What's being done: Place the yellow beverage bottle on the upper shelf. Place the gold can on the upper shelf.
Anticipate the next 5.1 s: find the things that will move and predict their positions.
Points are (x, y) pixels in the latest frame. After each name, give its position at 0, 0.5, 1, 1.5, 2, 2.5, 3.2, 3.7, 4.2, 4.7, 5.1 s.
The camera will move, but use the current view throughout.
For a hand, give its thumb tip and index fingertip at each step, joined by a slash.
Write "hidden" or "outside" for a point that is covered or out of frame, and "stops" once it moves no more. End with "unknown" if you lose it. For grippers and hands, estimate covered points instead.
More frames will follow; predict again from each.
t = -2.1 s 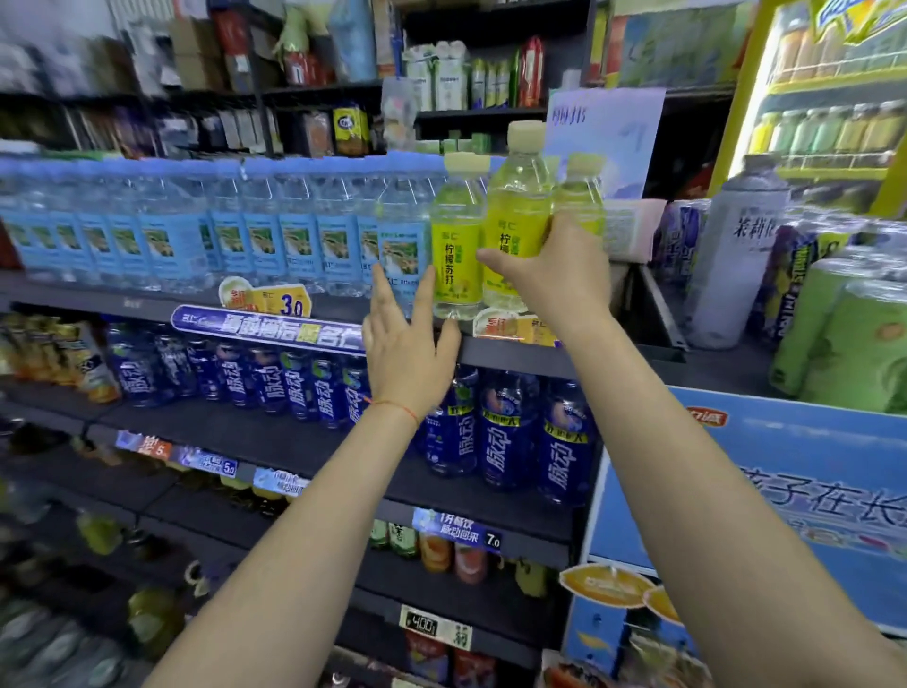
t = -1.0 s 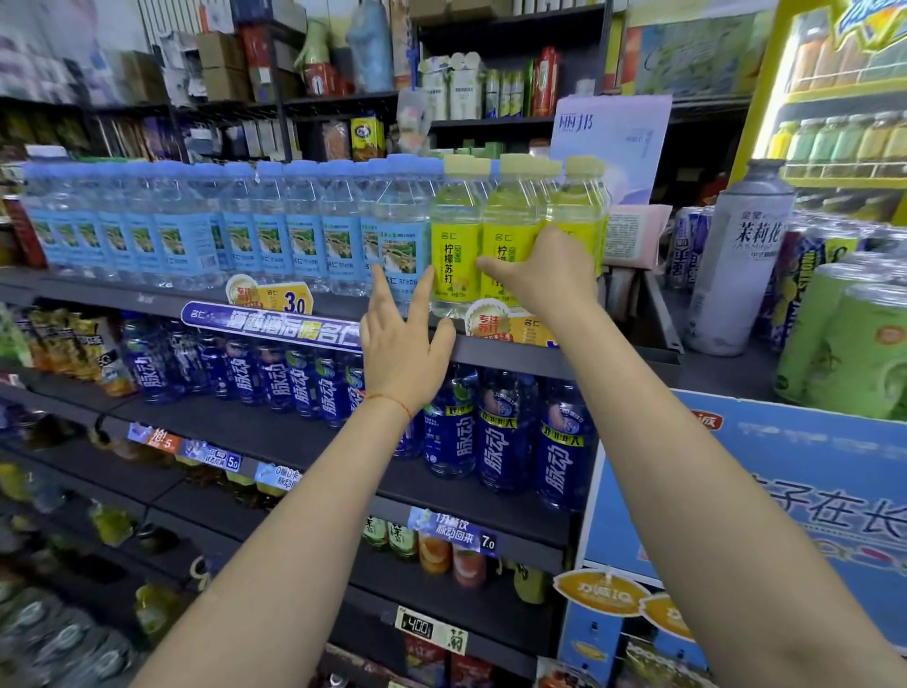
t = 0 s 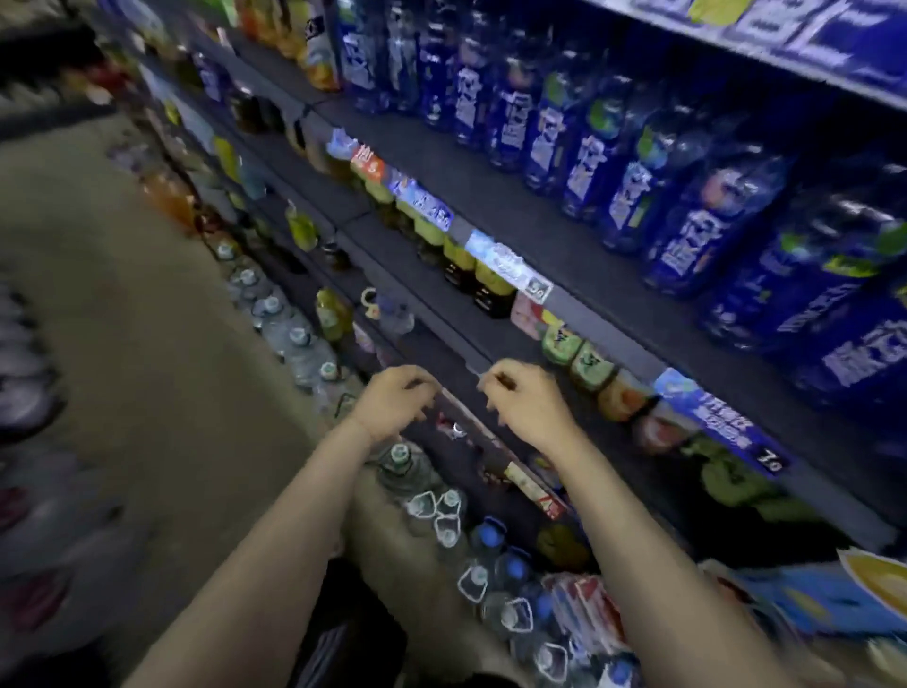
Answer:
gold can: (335, 254) (335, 254) (335, 254) (335, 254) (317, 255) (179, 158) outside outside outside outside outside
left hand: (430, 387)/(437, 396) (314, 329)/(324, 331) (273, 279)/(283, 284) (268, 272)/(274, 280) (257, 257)/(266, 272) (183, 150)/(193, 158) outside outside outside outside outside
right hand: (486, 379)/(488, 397) (352, 345)/(347, 346) (315, 287)/(319, 286) (302, 260)/(319, 236) (306, 249)/(318, 240) (179, 131)/(180, 131) outside outside outside outside outside

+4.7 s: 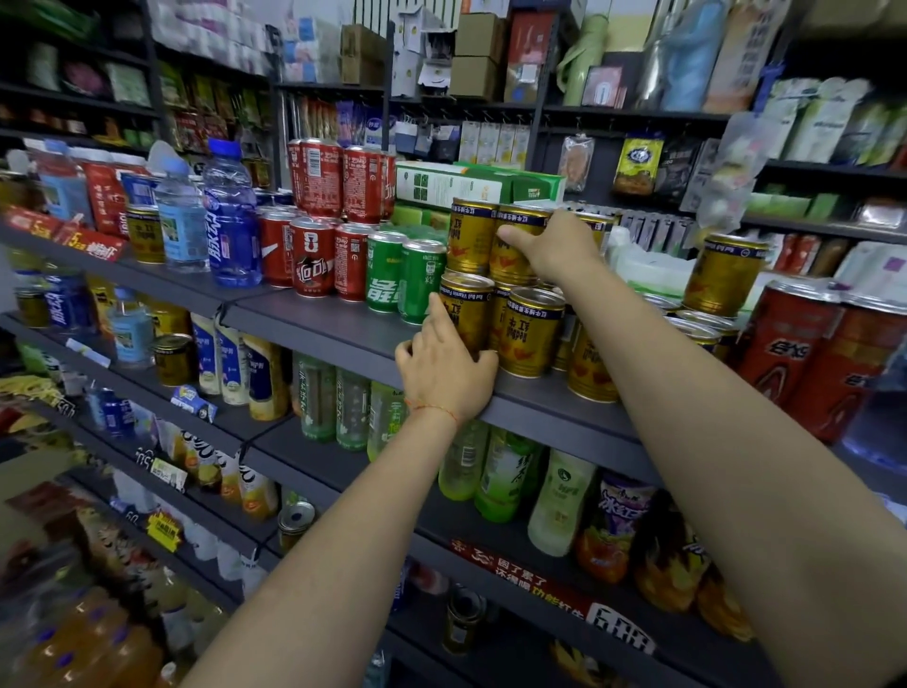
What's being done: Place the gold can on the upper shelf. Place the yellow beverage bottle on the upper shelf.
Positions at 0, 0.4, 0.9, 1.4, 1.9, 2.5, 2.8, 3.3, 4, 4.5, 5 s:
left hand: (486, 345)/(427, 290) (462, 379)/(413, 332) outside outside outside outside outside unknown
right hand: (501, 225)/(536, 247) (497, 340)/(486, 331) outside outside outside outside outside outside unknown

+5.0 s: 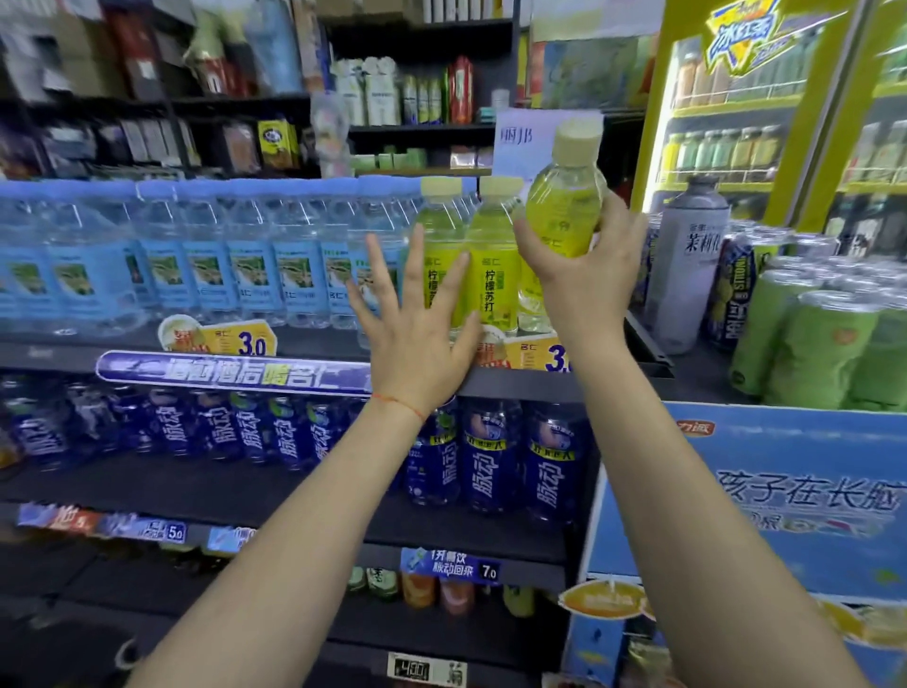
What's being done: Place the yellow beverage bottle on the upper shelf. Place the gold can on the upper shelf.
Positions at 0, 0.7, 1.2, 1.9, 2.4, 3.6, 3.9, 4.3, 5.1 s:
yellow beverage bottle: (560, 227) (548, 260) hidden hidden hidden hidden hidden hidden hidden
left hand: (473, 309)/(460, 258) (392, 324)/(387, 298) (48, 596)/(59, 603) outside outside outside outside outside outside
right hand: (517, 216)/(575, 195) (436, 268)/(436, 271) (99, 558)/(93, 580) outside outside outside outside outside outside

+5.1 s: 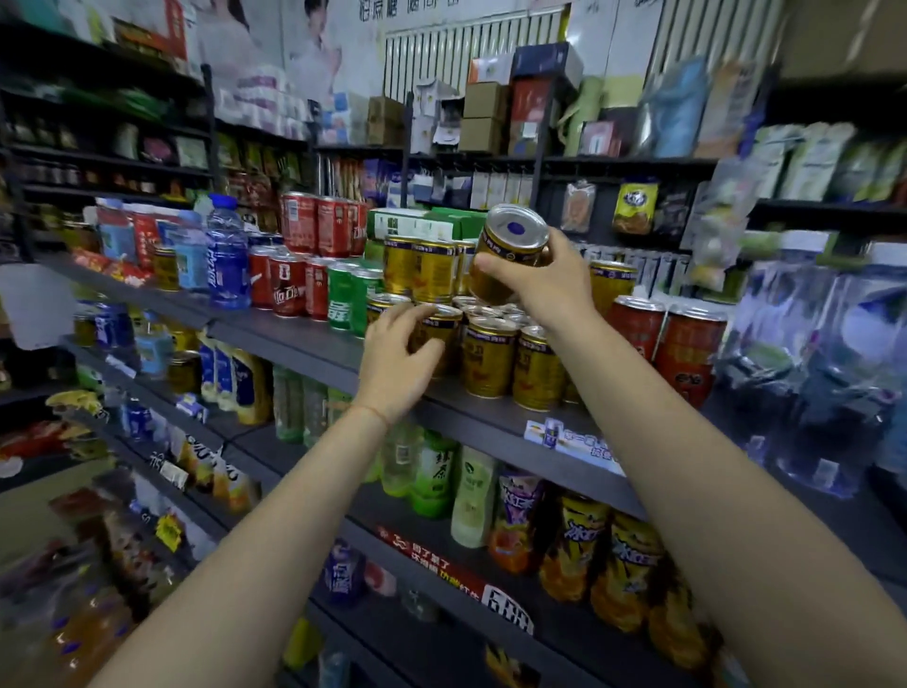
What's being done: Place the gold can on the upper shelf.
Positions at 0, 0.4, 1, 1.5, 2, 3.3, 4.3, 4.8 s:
gold can: (507, 254) (477, 261) (479, 274) (472, 272) stops
gold can: (269, 523) (269, 523) (269, 523) (269, 523) (269, 523) (187, 512) (541, 251) (513, 273)
left hand: (437, 338)/(435, 308) (432, 353)/(437, 308) (427, 360)/(435, 308) (342, 382)/(344, 369) (235, 538)/(240, 551) (188, 486)/(196, 489) (459, 342)/(455, 306) (467, 341)/(466, 316)
right hand: (475, 251)/(513, 231) (446, 258)/(480, 247) (464, 278)/(501, 264) (366, 320)/(363, 321) (270, 532)/(271, 542) (190, 474)/(207, 496) (510, 262)/(553, 227) (490, 266)/(541, 242)

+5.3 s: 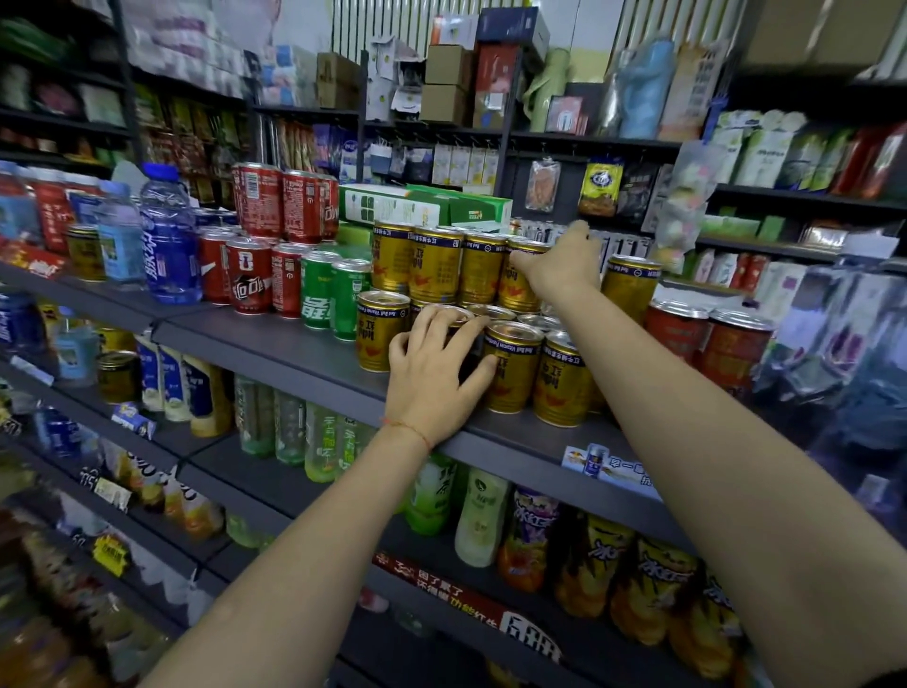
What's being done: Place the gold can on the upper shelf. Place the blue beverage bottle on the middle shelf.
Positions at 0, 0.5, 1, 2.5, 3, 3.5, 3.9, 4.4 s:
gold can: (523, 274) (535, 289) stops
blue beverage bottle: (330, 595) (330, 595) (330, 595) outside outside outside outside outside
blue beverage bottle: hidden hidden hidden outside outside outside outside (877, 666)
left hand: (487, 353)/(481, 322) (375, 438)/(384, 425) (263, 663)/(285, 667) outside outside outside outside outside
right hand: (515, 251)/(569, 232) (445, 411)/(441, 421) (356, 655)/(347, 655) outside outside outside outside outside

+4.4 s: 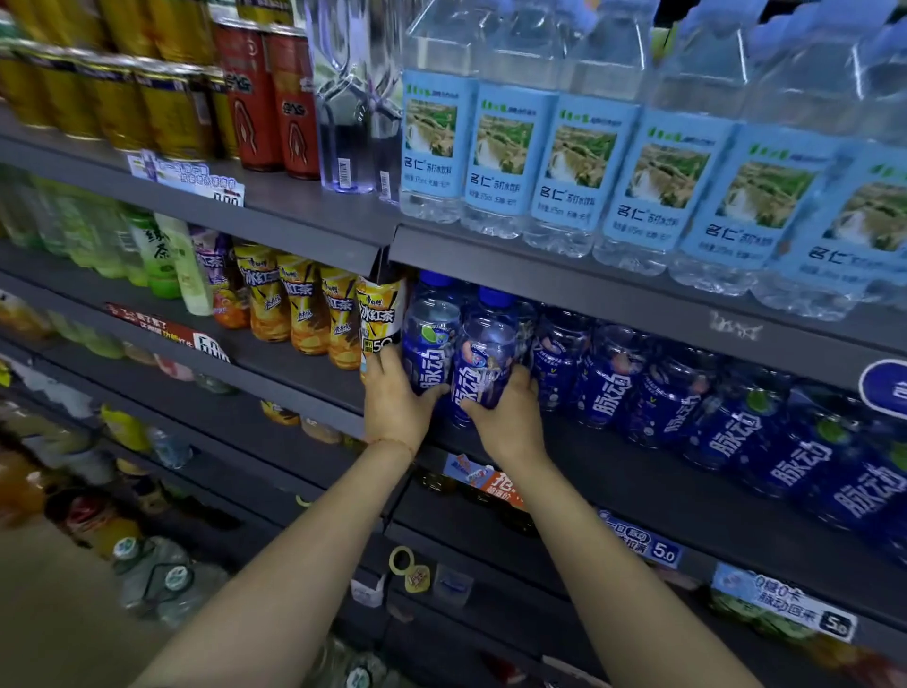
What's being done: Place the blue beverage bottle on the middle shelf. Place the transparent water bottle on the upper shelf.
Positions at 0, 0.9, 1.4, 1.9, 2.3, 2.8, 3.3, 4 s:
clear water bottle with blue label: (169, 447) (169, 447) (169, 447) (169, 447) (169, 447) (169, 441) (113, 471) outside
left hand: (447, 388)/(403, 359) (423, 429)/(409, 391) (281, 471)/(287, 480) outside (1, 489)/(6, 485) (93, 473)/(98, 474) (66, 479)/(71, 482) outside
right hand: (466, 402)/(502, 372) (483, 423)/(501, 392) (352, 471)/(338, 477) outside (70, 478)/(74, 468) (148, 439)/(180, 427) (83, 469)/(107, 456) outside

